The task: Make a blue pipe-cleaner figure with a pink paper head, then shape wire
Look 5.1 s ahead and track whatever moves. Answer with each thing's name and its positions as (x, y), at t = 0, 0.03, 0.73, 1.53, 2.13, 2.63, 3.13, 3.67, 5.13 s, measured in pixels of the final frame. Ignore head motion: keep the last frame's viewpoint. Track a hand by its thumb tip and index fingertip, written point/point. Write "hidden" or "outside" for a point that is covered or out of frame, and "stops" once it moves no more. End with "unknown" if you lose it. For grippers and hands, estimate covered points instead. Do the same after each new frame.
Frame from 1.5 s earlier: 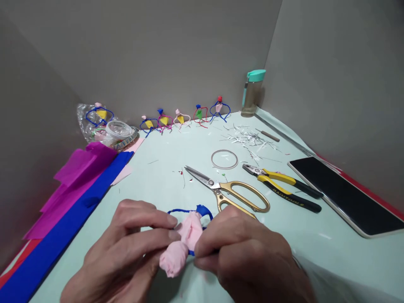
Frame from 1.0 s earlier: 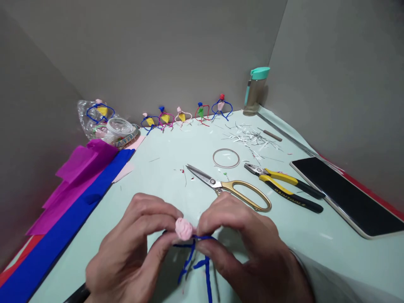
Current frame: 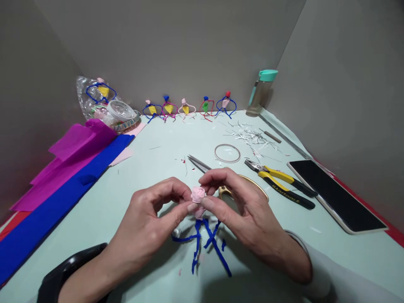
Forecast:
blue pipe-cleaner figure with pink paper head: (199, 212) (200, 214) (201, 221) (200, 215) (199, 212) (196, 212) (200, 208) (199, 210) (194, 207)
left hand: (196, 201)/(196, 207) (196, 202)/(196, 208) (199, 210)/(193, 202) (200, 203)/(196, 199) (202, 197)/(199, 196) (201, 194)/(198, 196) (198, 194)/(198, 195) (200, 199)/(194, 193) (175, 228)/(189, 215)
right hand: (201, 197)/(202, 190) (199, 199)/(201, 192) (198, 205)/(193, 204) (206, 199)/(197, 208) (201, 197)/(202, 186) (202, 205)/(197, 192) (203, 195)/(200, 190) (206, 202)/(198, 188) (212, 203)/(206, 212)

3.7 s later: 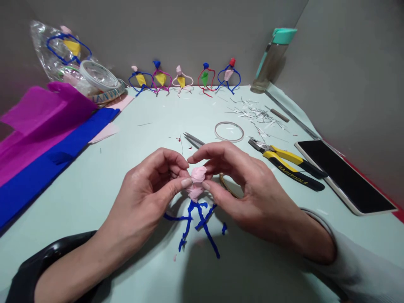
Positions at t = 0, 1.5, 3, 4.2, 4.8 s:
blue pipe-cleaner figure with pink paper head: (196, 192) (190, 188) (197, 184) (194, 182) (190, 184)
left hand: (198, 179)/(190, 172) (166, 214)/(184, 199) unknown
right hand: (205, 184)/(195, 166) (218, 182)/(209, 194) (221, 191)/(214, 218) (210, 169)/(201, 179) (205, 173)/(202, 178)

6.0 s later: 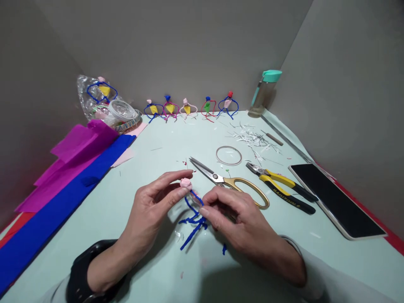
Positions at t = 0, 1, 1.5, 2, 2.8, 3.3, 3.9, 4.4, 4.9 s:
blue pipe-cleaner figure with pink paper head: (192, 200) (201, 196) (202, 198) (200, 198) (181, 182) (178, 179) (182, 184) (207, 219) (205, 224)
thin white tape roll: (229, 156) (229, 156) (229, 156) (229, 156) (229, 156) (228, 152) (217, 150) (209, 171) (200, 194)
left hand: (189, 185)/(192, 176) (184, 198)/(193, 190) (188, 196)/(198, 192) (189, 198)/(186, 192) (175, 173)/(160, 165) (171, 168)/(156, 162) (174, 173)/(162, 168) (201, 191)/(184, 160) (200, 202)/(196, 182)
right hand: (199, 208)/(204, 217) (197, 222)/(193, 220) (199, 220)/(193, 221) (200, 221)/(191, 221) (222, 183)/(211, 173) (227, 162)/(220, 165) (232, 155)/(225, 148) (225, 179)/(220, 173) (217, 205)/(207, 199)

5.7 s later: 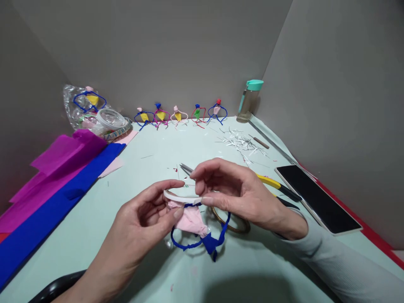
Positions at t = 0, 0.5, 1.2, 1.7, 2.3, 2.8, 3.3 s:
blue pipe-cleaner figure with pink paper head: (192, 221) (186, 215) (142, 181) (107, 166) (146, 176) (159, 199) (165, 199)
thin white tape roll: (184, 196) (176, 185) (112, 155) (65, 141) (104, 152) (121, 165) (125, 168)
gold-handled scissors: (191, 173) (191, 173) (209, 187) (212, 165) (225, 197) (223, 193) (225, 188)
left hand: (184, 202)/(181, 184) (177, 202)/(167, 182) (130, 178)/(106, 156) (87, 151)/(71, 133) (118, 172)/(96, 156) (136, 186)/(112, 167) (138, 192)/(111, 176)
right hand: (198, 201)/(193, 184) (203, 188)/(202, 183) (224, 202)/(217, 196) (224, 179)/(221, 175) (224, 210)/(224, 183) (237, 202)/(228, 176) (248, 204)/(230, 171)

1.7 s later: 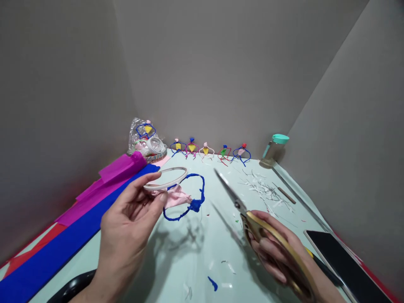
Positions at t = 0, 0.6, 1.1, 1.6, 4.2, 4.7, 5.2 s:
blue pipe-cleaner figure with pink paper head: (177, 198) (203, 213) (216, 239) (218, 239) (212, 247) (211, 240) (198, 223)
thin white tape roll: (165, 178) (186, 192) (198, 207) (198, 209) (188, 219) (192, 215) (189, 203)
gold-handled scissors: (242, 210) (263, 252) (261, 248) (262, 241) (269, 248) (269, 241) (268, 237)
left hand: (174, 187)/(159, 168) (190, 207)/(172, 189) (205, 224)/(184, 201) (206, 229)/(181, 207) (194, 232)/(168, 222) (194, 231)/(170, 214) (194, 217)/(183, 196)
right hand: (256, 230)/(249, 222) (258, 265)/(262, 237) (269, 260)/(264, 230) (280, 266)/(265, 226) (280, 265)/(262, 233) (278, 260)/(262, 229) (274, 256)/(267, 240)

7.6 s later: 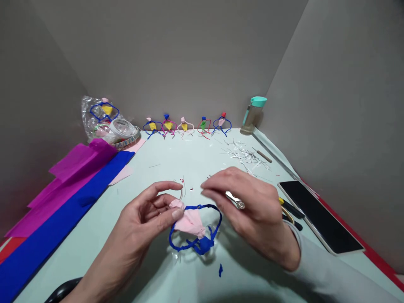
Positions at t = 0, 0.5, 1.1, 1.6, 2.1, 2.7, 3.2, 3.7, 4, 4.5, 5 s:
blue pipe-cleaner figure with pink paper head: (190, 223) (200, 244) (196, 244) (196, 243) (192, 241) (192, 236) (190, 227) (198, 230) (197, 232) (199, 234) (195, 231)
left hand: (183, 205)/(178, 189) (198, 217)/(192, 209) (195, 219)/(192, 211) (198, 217)/(194, 211) (195, 217)/(193, 212) (196, 211)/(195, 209) (191, 205)/(194, 205) (189, 205)/(189, 203) (188, 208)/(188, 205) (195, 213)/(187, 207) (189, 212)/(188, 186)
right hand: (208, 188)/(203, 191) (209, 247)/(196, 236) (202, 236)/(194, 229) (201, 236)/(192, 231) (201, 235)/(193, 233) (206, 233)/(189, 227) (205, 229)/(188, 217) (204, 211)/(197, 203) (202, 213)/(199, 221) (203, 215)/(199, 225) (204, 211)/(196, 220)

